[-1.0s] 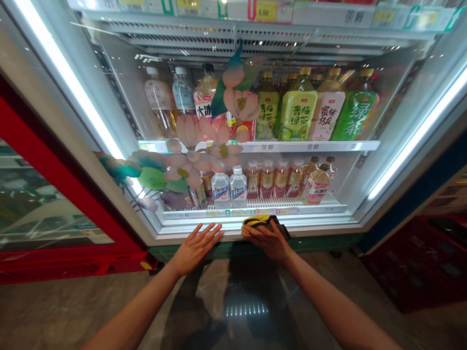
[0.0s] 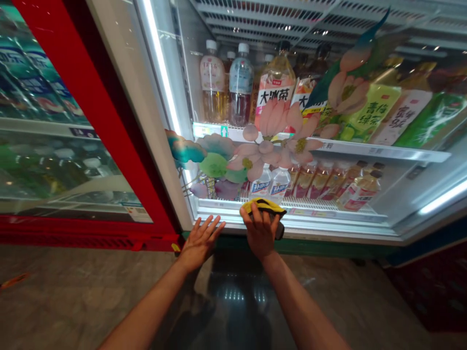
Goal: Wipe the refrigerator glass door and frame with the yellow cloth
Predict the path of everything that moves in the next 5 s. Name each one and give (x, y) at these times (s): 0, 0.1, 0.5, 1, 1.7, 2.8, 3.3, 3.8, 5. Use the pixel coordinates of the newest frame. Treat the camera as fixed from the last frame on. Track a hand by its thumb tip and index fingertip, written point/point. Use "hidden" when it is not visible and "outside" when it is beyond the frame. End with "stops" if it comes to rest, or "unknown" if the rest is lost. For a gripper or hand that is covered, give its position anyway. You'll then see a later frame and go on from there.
yellow and dark gray cloth: (266, 210) (257, 221) (247, 211) (225, 213) (220, 210) (199, 231) (230, 229) (293, 230) (354, 228)
left hand: (213, 240)/(224, 224) (209, 240)/(223, 225) (195, 240)/(207, 225) (179, 245)/(189, 225) (173, 249)/(181, 228) (169, 262)/(176, 239) (176, 260)/(188, 236) (207, 255)/(226, 239) (299, 245)/(320, 240)
right hand: (252, 223)/(241, 210) (252, 236)/(236, 227) (237, 226)/(223, 213) (218, 230)/(199, 221) (209, 228)/(188, 219) (197, 248)/(178, 246) (226, 246)/(209, 247) (291, 244)/(273, 246) (346, 245)/(331, 233)

